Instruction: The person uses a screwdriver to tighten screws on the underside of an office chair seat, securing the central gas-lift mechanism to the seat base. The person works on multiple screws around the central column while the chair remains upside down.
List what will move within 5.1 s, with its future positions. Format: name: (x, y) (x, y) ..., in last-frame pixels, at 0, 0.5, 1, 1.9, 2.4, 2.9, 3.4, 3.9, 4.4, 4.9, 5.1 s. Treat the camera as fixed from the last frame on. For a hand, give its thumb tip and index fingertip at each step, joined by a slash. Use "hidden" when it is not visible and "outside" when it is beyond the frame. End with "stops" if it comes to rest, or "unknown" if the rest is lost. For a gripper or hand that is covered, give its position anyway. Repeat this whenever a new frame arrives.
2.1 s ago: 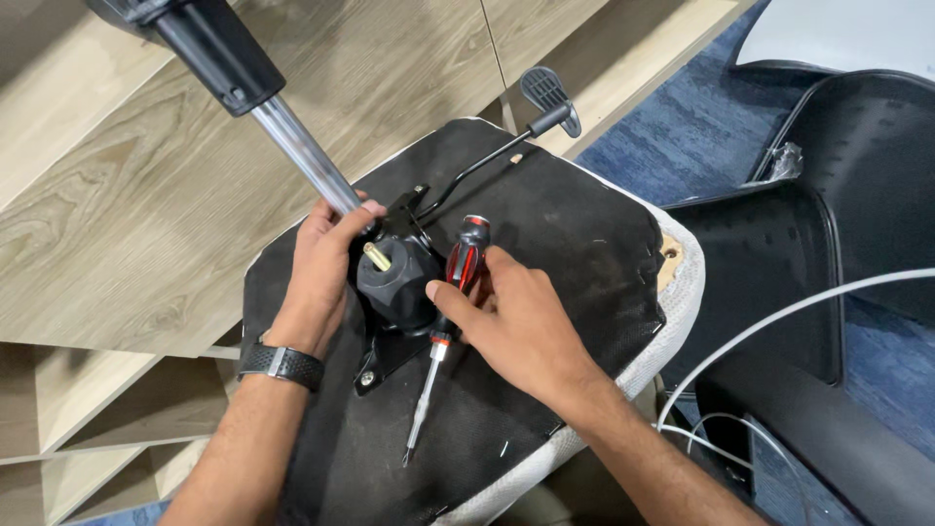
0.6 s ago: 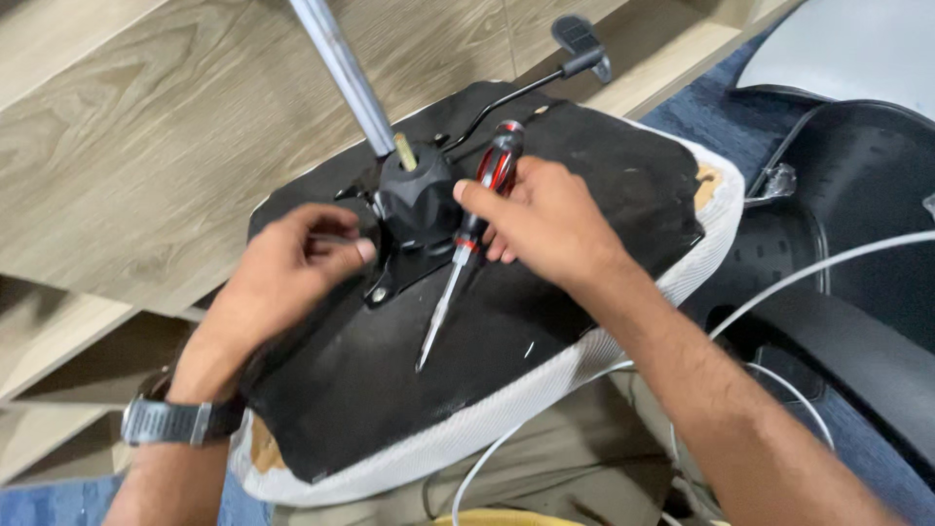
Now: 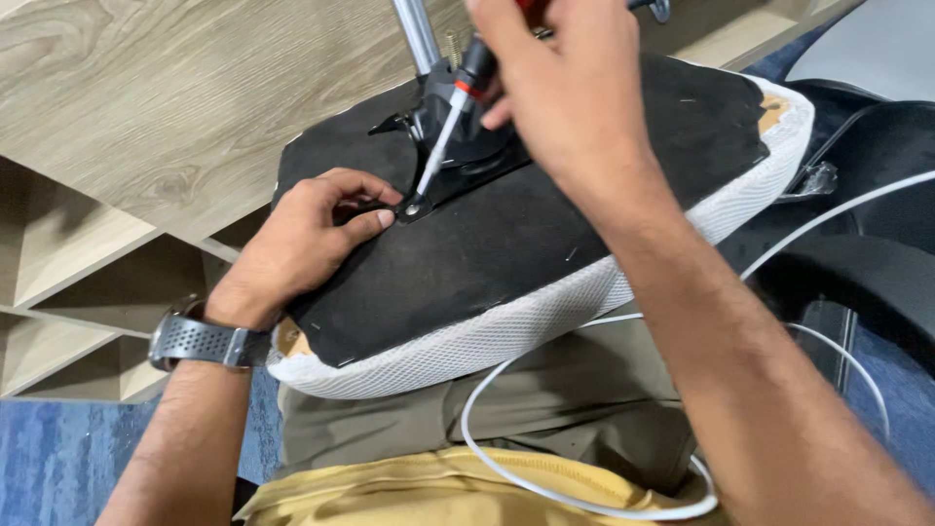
red and black screwdriver: (479, 61) (387, 50) (366, 68) (378, 70) (379, 59) (380, 72) (381, 68) (359, 65) (353, 72) (341, 80) (336, 84)
left hand: (389, 221)/(394, 202) (395, 216)/(404, 193) (398, 219)/(395, 204) (400, 214)/(392, 195) (392, 212)/(398, 190) (397, 210)/(404, 192) (397, 212)/(405, 194) (408, 210)/(405, 202) stops
right hand: outside/(476, 20) (345, 24)/outside (319, 42)/outside (329, 86)/outside (332, 84)/outside (332, 94)/outside (334, 83)/outside (335, 83)/(348, 46) (326, 78)/(324, 33) (342, 109)/(344, 58) (341, 101)/(332, 48)

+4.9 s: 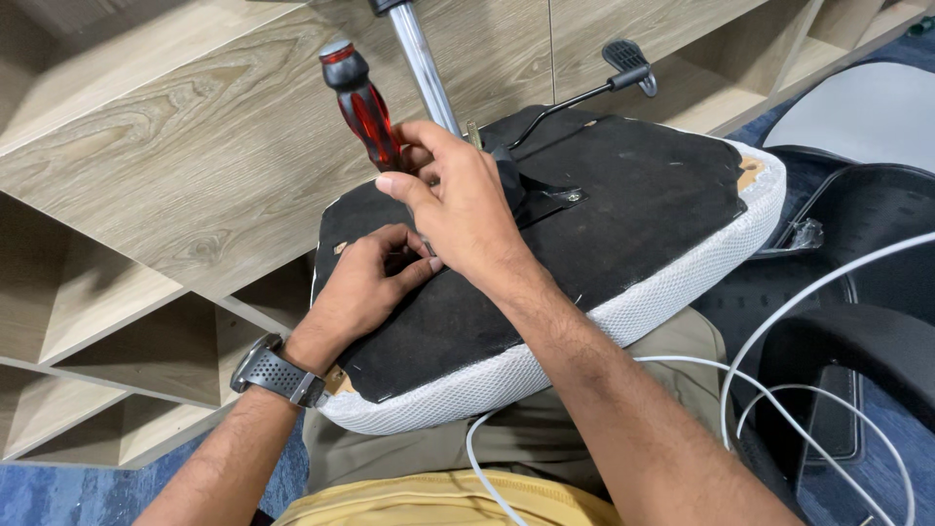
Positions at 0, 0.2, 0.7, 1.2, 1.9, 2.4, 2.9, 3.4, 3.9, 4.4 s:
red and black screwdriver: (387, 159) (384, 162) (396, 159) (408, 152) (407, 161) (400, 153) (405, 149) (408, 157) (401, 159) (395, 168)
left hand: (435, 266)/(424, 264) (434, 267)/(428, 248) (437, 267)/(426, 251) (437, 269)/(432, 253) (440, 268)/(431, 251) (438, 267)/(430, 250) stops
right hand: (387, 182)/(389, 142) (387, 176)/(381, 135) (390, 176)/(397, 123) (403, 178)/(410, 130) (387, 179)/(406, 135) (391, 172)/(401, 123) (396, 169)/(407, 118) (396, 172)/(410, 120) (373, 187)/(401, 138) (369, 196)/(395, 159)

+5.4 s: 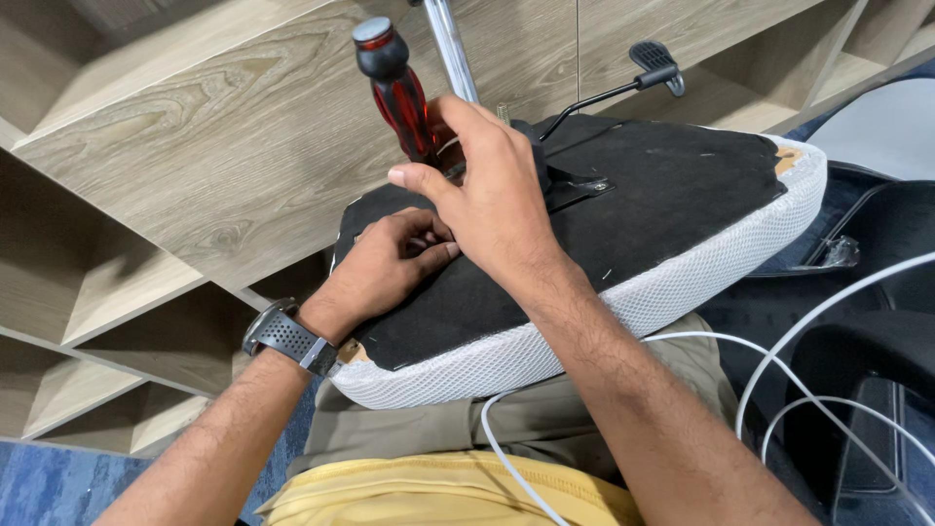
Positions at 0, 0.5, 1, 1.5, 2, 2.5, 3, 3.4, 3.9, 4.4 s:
red and black screwdriver: (419, 146) (423, 144) (419, 144) (433, 144) (423, 143) (420, 148) (431, 146) (438, 143) (437, 141) (444, 136)
right hand: (394, 170)/(422, 133) (402, 165)/(427, 140) (401, 167)/(422, 131) (396, 158)/(426, 130) (398, 160)/(427, 136) (399, 168)/(422, 132) (403, 163)/(429, 141) (416, 158)/(435, 145) (421, 162)/(440, 142) (430, 156)/(447, 137)

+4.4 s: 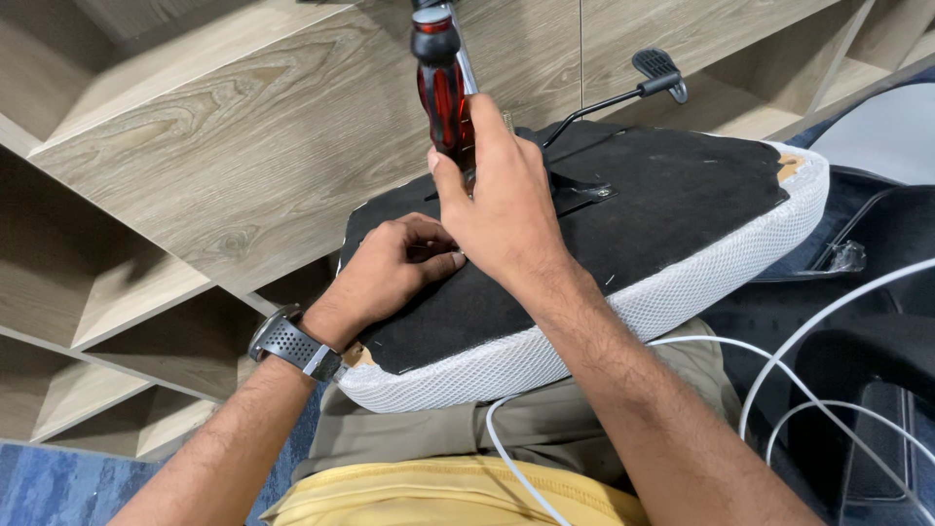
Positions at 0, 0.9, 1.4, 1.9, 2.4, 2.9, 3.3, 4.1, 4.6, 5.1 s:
red and black screwdriver: (451, 140) (425, 152) (436, 148) (431, 149) (449, 144) (435, 144) stops
right hand: (438, 160)/(455, 142) (414, 168)/(428, 130) (421, 163)/(443, 138) (429, 166)/(439, 129) (431, 162)/(446, 143) (430, 167)/(439, 134) stops

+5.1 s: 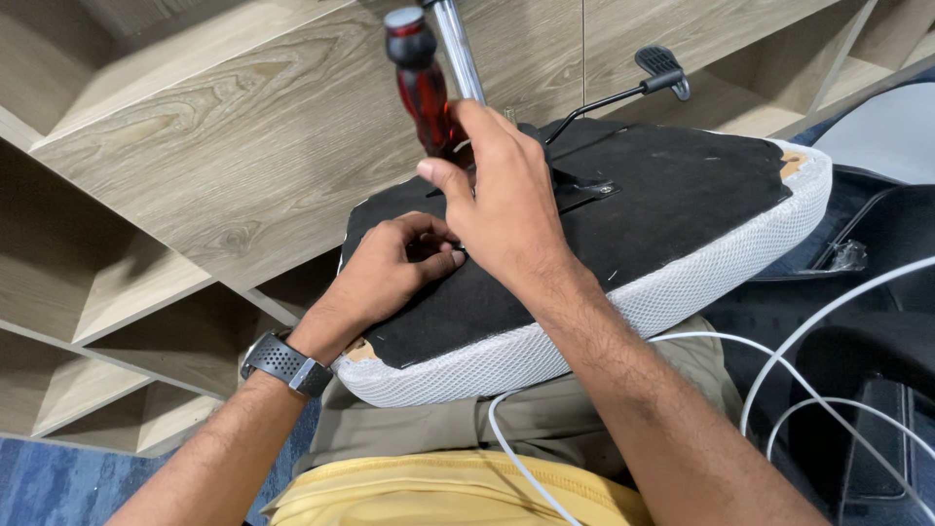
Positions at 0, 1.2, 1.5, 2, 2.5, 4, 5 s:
red and black screwdriver: (438, 140) (490, 117) (467, 129) (456, 137) (454, 141) (454, 149) (429, 130)
right hand: (425, 163)/(443, 134) (468, 121)/(500, 85) (450, 137)/(475, 101) (437, 145)/(461, 107) (445, 169)/(462, 117) (426, 158)/(450, 140) (401, 135)/(424, 116)

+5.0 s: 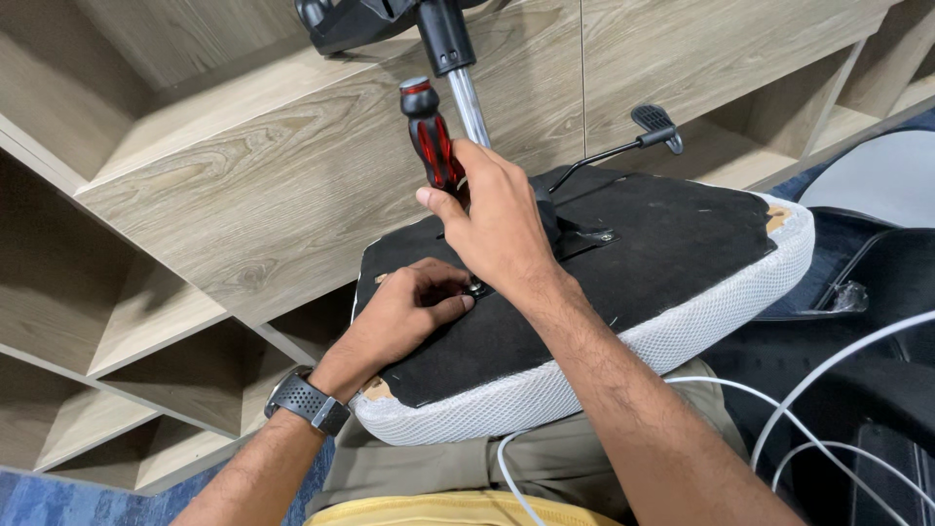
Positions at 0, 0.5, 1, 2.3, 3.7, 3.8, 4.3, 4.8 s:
red and black screwdriver: (447, 187) (446, 186) (451, 188) (454, 188) (457, 189) (463, 190) (462, 187) (474, 186)
right hand: (421, 192)/(442, 175) (434, 196)/(442, 168) (427, 203)/(450, 171) (429, 200)/(445, 170) (432, 202)/(453, 175) (445, 197)/(459, 171) (452, 195)/(464, 164) (456, 193)/(471, 185)

